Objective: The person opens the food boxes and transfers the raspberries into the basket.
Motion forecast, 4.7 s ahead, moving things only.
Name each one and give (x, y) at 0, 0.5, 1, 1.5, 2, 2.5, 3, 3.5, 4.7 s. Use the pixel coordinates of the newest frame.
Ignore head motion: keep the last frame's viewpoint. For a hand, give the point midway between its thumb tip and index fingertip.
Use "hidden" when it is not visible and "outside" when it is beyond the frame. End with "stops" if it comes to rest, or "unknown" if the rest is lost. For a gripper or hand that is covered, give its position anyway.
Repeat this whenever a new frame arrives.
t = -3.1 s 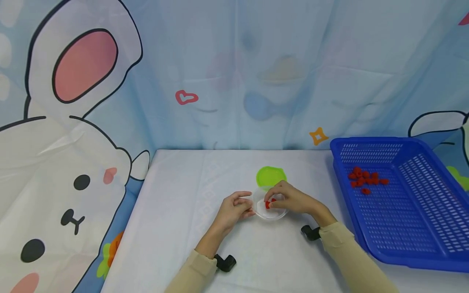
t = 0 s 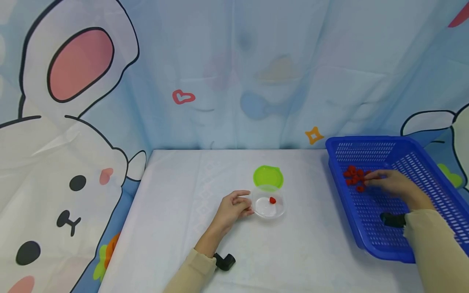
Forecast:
red raspberry: (273, 200) (273, 200) (273, 200) (273, 200) (273, 200) (270, 201) (268, 204) (265, 198) (288, 181)

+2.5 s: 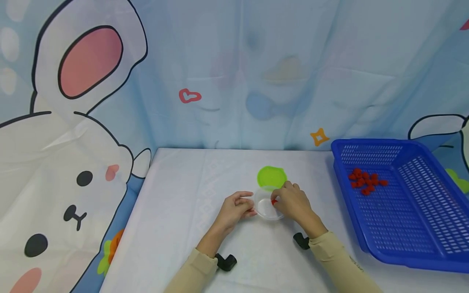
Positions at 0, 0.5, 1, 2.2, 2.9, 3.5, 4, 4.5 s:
red raspberry: (274, 202) (271, 205) (269, 198) (293, 182) (346, 163) (369, 163) (372, 176) (369, 183)
right hand: (285, 201) (282, 200) (281, 195) (306, 179) (357, 162) (379, 159) (383, 171) (380, 180)

